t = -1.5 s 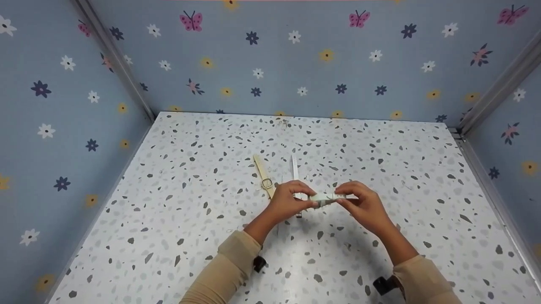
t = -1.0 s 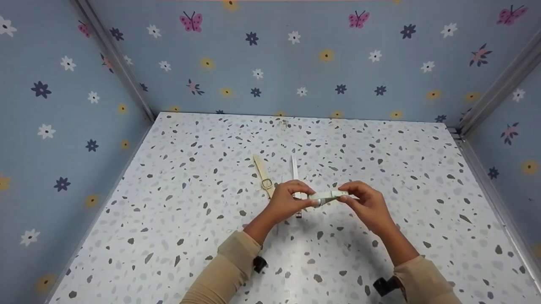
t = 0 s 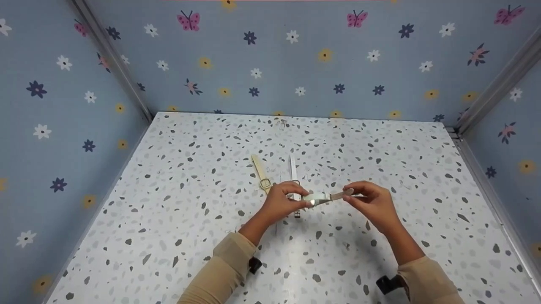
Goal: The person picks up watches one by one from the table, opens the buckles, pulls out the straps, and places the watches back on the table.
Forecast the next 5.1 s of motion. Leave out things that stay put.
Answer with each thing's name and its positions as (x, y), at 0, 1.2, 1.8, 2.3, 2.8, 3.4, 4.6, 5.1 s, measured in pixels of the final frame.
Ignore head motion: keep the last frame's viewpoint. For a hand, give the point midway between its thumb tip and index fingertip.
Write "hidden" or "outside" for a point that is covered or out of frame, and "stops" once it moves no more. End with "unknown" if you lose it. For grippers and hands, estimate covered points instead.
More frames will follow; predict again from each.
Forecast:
pale green wristwatch: (320, 199) (326, 205) (327, 207) (328, 206) (326, 207) (327, 207) (325, 204) (326, 200)
left hand: (305, 196) (322, 200) (322, 200) (324, 198) (323, 197) (319, 199) stops
right hand: (338, 189) (339, 188) (341, 186) (340, 184) (336, 186) (336, 186) (341, 182) (348, 181)

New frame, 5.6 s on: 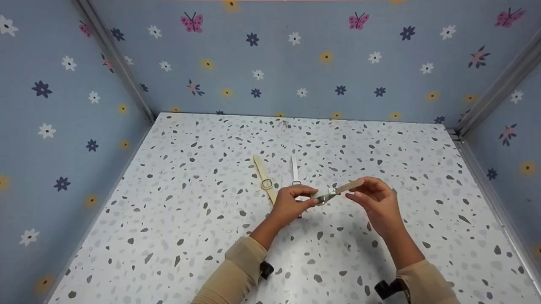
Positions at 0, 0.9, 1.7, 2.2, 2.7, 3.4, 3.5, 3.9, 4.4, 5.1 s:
left hand: (312, 192) (318, 184) (321, 184) (320, 186) stops
right hand: (350, 184) (331, 186) (328, 184) (327, 185) (327, 186) (326, 189) (325, 189) (325, 189) (325, 190) (323, 193)

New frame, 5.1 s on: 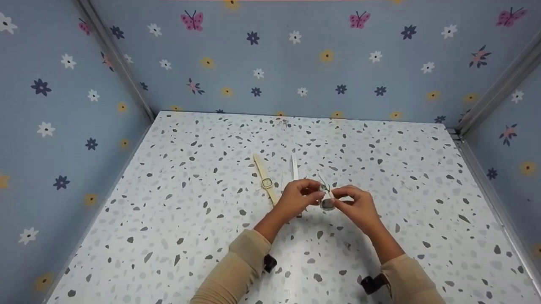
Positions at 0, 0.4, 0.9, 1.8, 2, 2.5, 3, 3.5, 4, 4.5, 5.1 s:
pale green wristwatch: (327, 199) (326, 197) (326, 196) (334, 197) (337, 195) (341, 187) (339, 191) (337, 194) (337, 195) (341, 194) (343, 194)
left hand: (318, 187) (313, 180) (312, 178) (307, 183) (306, 186) (307, 184) (330, 189) (328, 187) (326, 188) (319, 191) (299, 189)
right hand: (323, 193) (323, 194) (325, 194) (339, 185) (343, 182) (348, 175) (340, 176) (337, 177) (339, 178) stops

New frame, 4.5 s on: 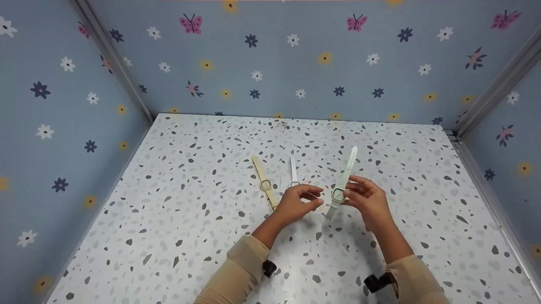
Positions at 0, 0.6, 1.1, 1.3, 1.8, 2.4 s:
left hand: (317, 192) (297, 190) (284, 188) (280, 187) (270, 188) (266, 184)

